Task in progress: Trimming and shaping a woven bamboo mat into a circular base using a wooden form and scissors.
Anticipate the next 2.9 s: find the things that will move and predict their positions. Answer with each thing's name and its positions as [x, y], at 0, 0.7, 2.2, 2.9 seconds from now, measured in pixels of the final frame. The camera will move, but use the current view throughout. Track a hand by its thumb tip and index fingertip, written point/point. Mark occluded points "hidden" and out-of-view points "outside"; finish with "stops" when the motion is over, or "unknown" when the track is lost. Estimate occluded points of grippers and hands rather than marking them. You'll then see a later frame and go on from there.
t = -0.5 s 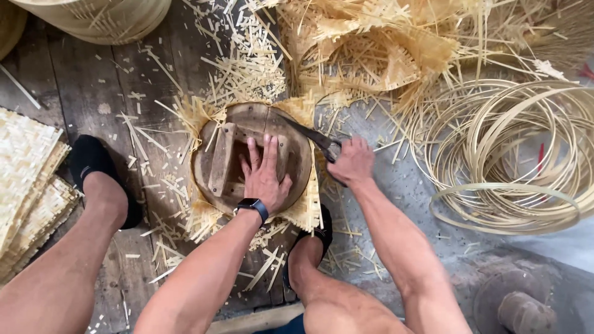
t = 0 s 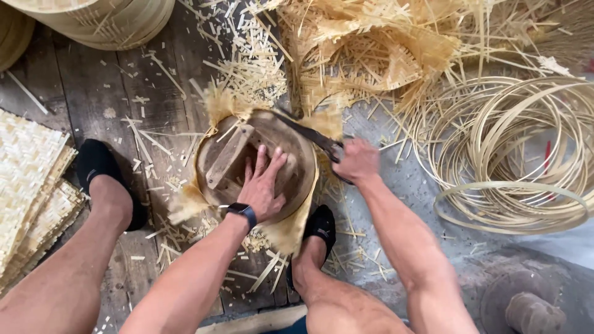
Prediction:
round wooden form: [256, 167] [255, 173] [252, 179] [252, 180]
woven bamboo mat: [256, 170] [251, 176] [245, 178] [246, 177]
large black scissors: [324, 143] [334, 152] [332, 149] [302, 141]
left hand: [279, 200]/[284, 157] [290, 194]/[266, 160] [256, 230]/[275, 179] [297, 185]/[258, 147]
right hand: [336, 158]/[350, 148] [350, 162]/[359, 158] [351, 156]/[357, 153] [323, 155]/[336, 133]

